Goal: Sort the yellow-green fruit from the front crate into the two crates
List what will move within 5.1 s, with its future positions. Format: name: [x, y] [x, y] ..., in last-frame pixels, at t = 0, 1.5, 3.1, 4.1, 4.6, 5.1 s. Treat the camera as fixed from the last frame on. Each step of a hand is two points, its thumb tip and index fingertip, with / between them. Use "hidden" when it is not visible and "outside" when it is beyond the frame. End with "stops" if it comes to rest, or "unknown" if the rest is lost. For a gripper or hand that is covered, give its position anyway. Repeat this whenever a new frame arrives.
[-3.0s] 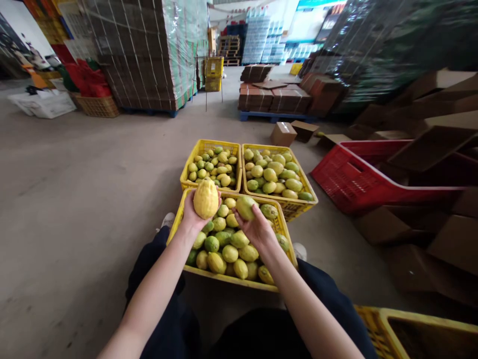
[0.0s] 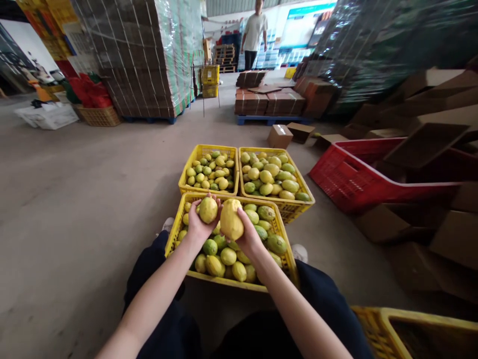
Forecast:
large bumpy yellow lemon: hidden [280, 216] [283, 180] [279, 181] stops
yellow-green lemon: [208, 209] [224, 257] [199, 245] [195, 244] stops
large pale green lemon: hidden hidden [253, 215] [246, 213] [261, 200] [293, 222]
left hand: [203, 200]/[207, 193] [231, 248]/[230, 259] [200, 237]/[198, 231] [193, 243]/[192, 238] [192, 237]/[191, 231] [190, 224]/[191, 217]

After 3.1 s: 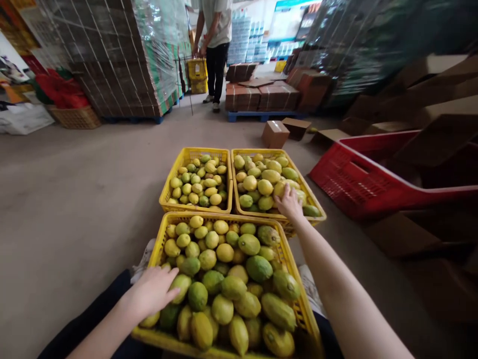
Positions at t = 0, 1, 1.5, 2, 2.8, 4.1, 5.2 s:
large pale green lemon: [249, 244] [240, 242] [260, 253] [317, 298] [280, 317] [234, 334] [236, 311]
small yellow lemon: hidden hidden hidden [167, 251] [206, 227] [207, 271] [200, 260]
left hand: [177, 286]/[178, 270] [166, 300]/[167, 284] [166, 288]/[167, 273] [169, 256]/[171, 245] [199, 224]/[203, 233] [213, 277]/[214, 259] [211, 273]/[195, 247]
right hand: [275, 193]/[286, 183] [236, 252]/[239, 232] [276, 233]/[262, 228] [334, 265]/[300, 245] [276, 263]/[274, 260] [246, 266]/[239, 269] [222, 290]/[241, 257]

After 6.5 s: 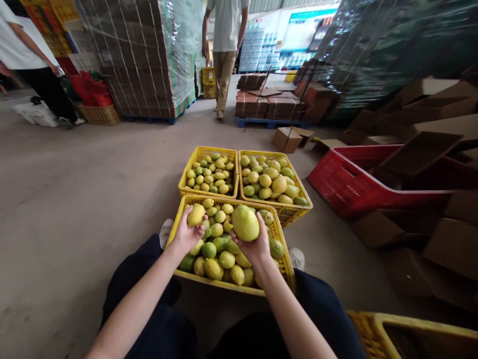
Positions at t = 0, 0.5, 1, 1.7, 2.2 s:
small yellow lemon: [196, 215] [213, 214] [208, 216] [207, 215] [221, 218]
left hand: [194, 207]/[202, 211] [209, 204]/[218, 204] [205, 207]/[215, 204] [203, 209]/[217, 214] [226, 226]/[218, 212]
right hand: [253, 211]/[239, 212] [254, 214]/[237, 218] [249, 215]/[238, 216] [247, 215]/[235, 218] [242, 223]/[249, 217]

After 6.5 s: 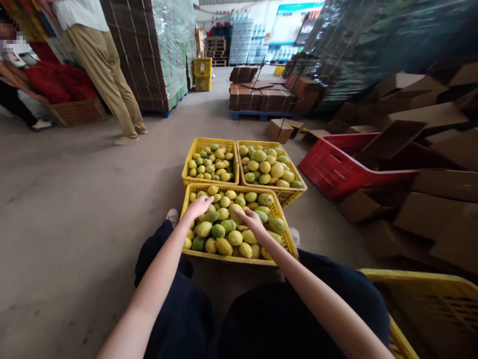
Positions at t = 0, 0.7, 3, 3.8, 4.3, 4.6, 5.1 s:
smooth greenish-yellow lemon: [202, 199] [199, 198] [226, 208] [223, 205] stops
large bumpy green lemon: [236, 212] hidden hidden [254, 209] [256, 212] [257, 211] [257, 207]
left hand: [214, 197]/[215, 201] [191, 194]/[198, 187] [222, 197]/[227, 192] [219, 197]/[227, 193] [215, 195]/[219, 191] [214, 193]/[219, 192] [218, 197]/[221, 188]
right hand: [234, 209]/[238, 214] [231, 227]/[234, 223] unknown

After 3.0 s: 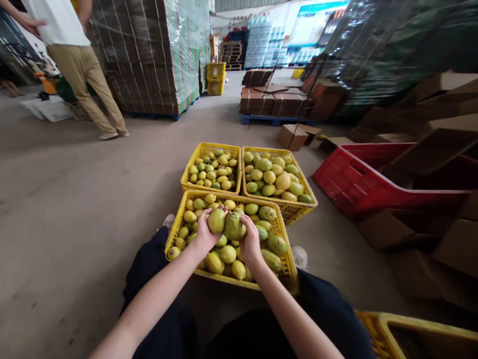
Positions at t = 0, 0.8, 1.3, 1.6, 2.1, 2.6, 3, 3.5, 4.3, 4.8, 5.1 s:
smooth greenish-yellow lemon: [217, 220] [213, 217] [209, 215] [208, 214] [211, 215] [212, 212] [218, 213] [220, 211] [209, 221] [209, 228] [212, 228]
large bumpy green lemon: hidden [247, 224] [249, 228] [251, 227] [251, 222] [249, 222] [245, 220] [244, 218] [229, 223] [229, 230] [230, 230]
left hand: [213, 209]/[219, 203] [210, 208]/[219, 205] [206, 205]/[211, 201] [204, 204]/[211, 202] [208, 208]/[213, 199] [205, 207]/[217, 205] [212, 205]/[216, 205] [227, 219]/[220, 204] [207, 210]/[215, 205] [204, 208]/[217, 206] [208, 210]/[219, 206]

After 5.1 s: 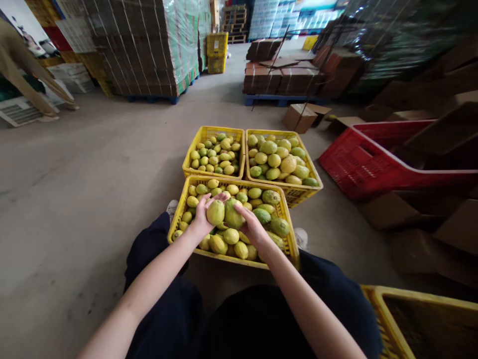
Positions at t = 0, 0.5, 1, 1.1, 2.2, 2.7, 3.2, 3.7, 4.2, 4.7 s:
smooth greenish-yellow lemon: [216, 212] [218, 210] [218, 207] [217, 208] [214, 215] [213, 212] [215, 204] [209, 203] [209, 204] [214, 202]
large bumpy green lemon: [235, 213] [235, 209] [235, 207] [234, 208] [233, 217] [231, 217] [235, 212] [251, 209] [251, 210] [248, 214]
left hand: [212, 194]/[223, 191] [212, 198]/[222, 192] [212, 194]/[223, 191] [210, 194]/[221, 191] [210, 199]/[216, 197] [211, 200]/[214, 201] [210, 195]/[215, 194] [204, 194]/[206, 190] [205, 191]/[208, 189] [210, 194]/[215, 189]
right hand: [233, 204]/[230, 203] [230, 209]/[236, 202] [229, 210]/[237, 198] [228, 211]/[236, 199] [224, 217]/[232, 207] [223, 213]/[232, 207] [232, 204]/[238, 205] [254, 194]/[247, 198] [256, 197]/[249, 201] [255, 201]/[248, 204]

